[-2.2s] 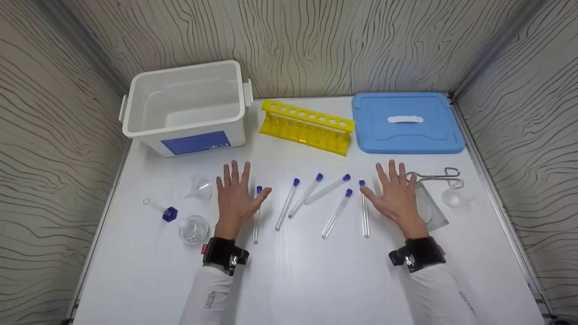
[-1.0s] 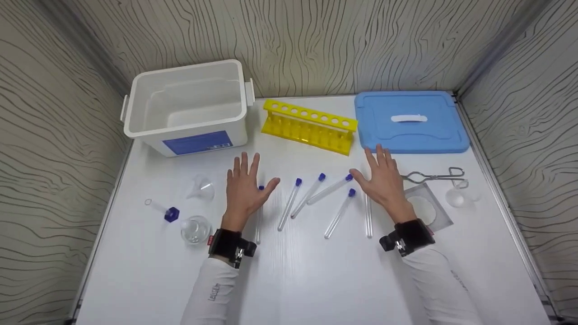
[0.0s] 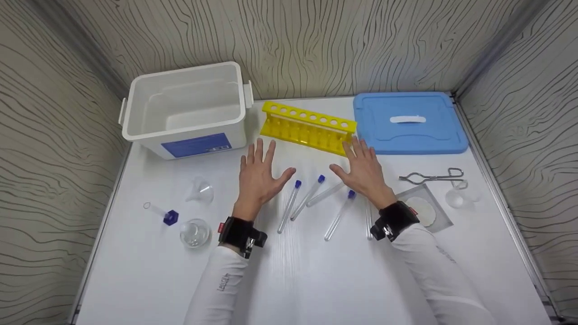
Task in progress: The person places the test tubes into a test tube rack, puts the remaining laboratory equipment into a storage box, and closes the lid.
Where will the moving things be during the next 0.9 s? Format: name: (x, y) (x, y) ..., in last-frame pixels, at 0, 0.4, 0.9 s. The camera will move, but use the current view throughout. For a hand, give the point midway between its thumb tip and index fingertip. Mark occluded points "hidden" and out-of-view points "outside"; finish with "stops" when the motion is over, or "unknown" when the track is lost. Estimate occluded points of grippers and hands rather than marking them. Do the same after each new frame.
right hand: (345, 161) (342, 157) (348, 144)

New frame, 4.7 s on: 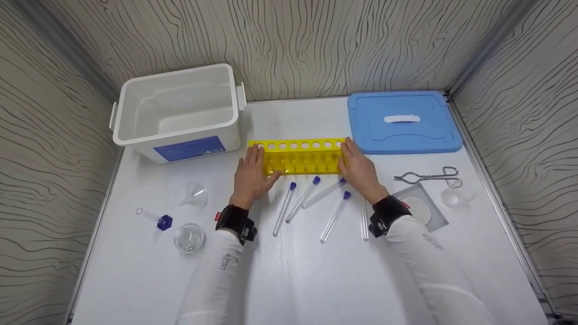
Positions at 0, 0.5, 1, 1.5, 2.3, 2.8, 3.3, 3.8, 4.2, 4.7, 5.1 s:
yellow test tube rack: (299, 156) (299, 160) (298, 164) stops
left hand: (278, 166) (277, 171) (278, 174) (278, 176) (273, 164) (274, 167) (274, 168) (262, 179) (259, 199) (262, 207) (263, 205)

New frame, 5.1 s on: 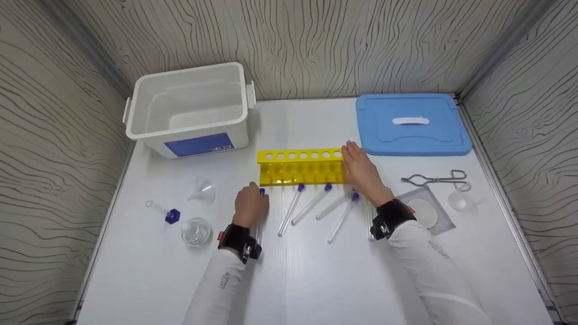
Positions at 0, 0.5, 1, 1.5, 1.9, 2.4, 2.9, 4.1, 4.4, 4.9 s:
clear test tube with blue cap: (260, 218) (259, 216) (259, 215) (254, 206) (253, 190) (257, 166) (262, 150) (268, 157) (269, 159) (269, 161)
left hand: (269, 202) (269, 203) (268, 199) (264, 187) (262, 172) (265, 149) (270, 136) (275, 147) (276, 151) (276, 153)

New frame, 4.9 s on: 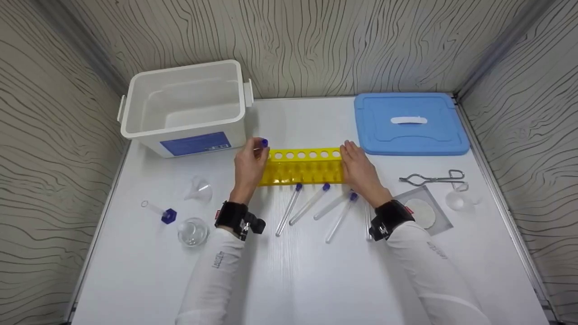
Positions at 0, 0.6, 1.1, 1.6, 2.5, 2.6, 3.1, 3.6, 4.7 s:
left hand: (274, 153) (274, 153) (270, 151) (284, 159) (300, 191) (299, 194) (300, 201) stops

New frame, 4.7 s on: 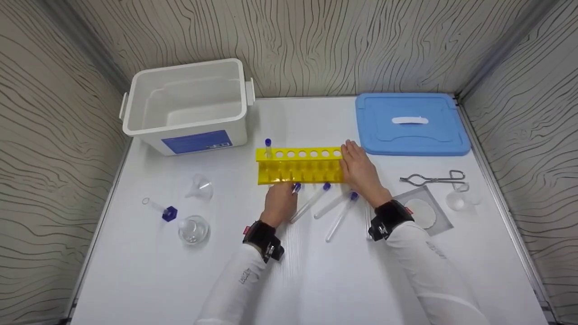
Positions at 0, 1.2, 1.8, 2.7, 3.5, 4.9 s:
clear test tube with blue cap: (287, 209) (290, 182) (290, 163) (282, 150) (281, 153) (280, 161)
left hand: (302, 198) (308, 173) (304, 152) (294, 139) (291, 144) (288, 155)

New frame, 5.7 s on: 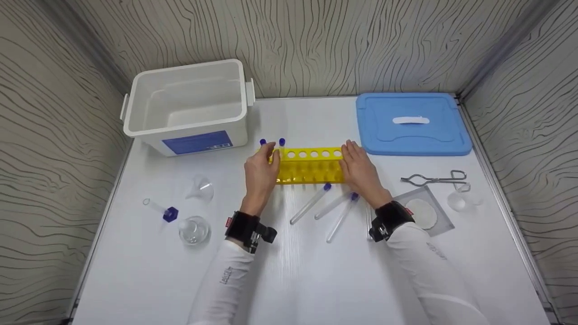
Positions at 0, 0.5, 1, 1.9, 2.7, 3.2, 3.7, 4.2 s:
clear test tube with blue cap: (311, 204) (311, 204) (311, 204) (311, 204) (311, 204) (311, 205) (309, 198) (306, 187)
left hand: (285, 155) (299, 166) (311, 181) (320, 196) (325, 204) (323, 205) (324, 197) (323, 187)

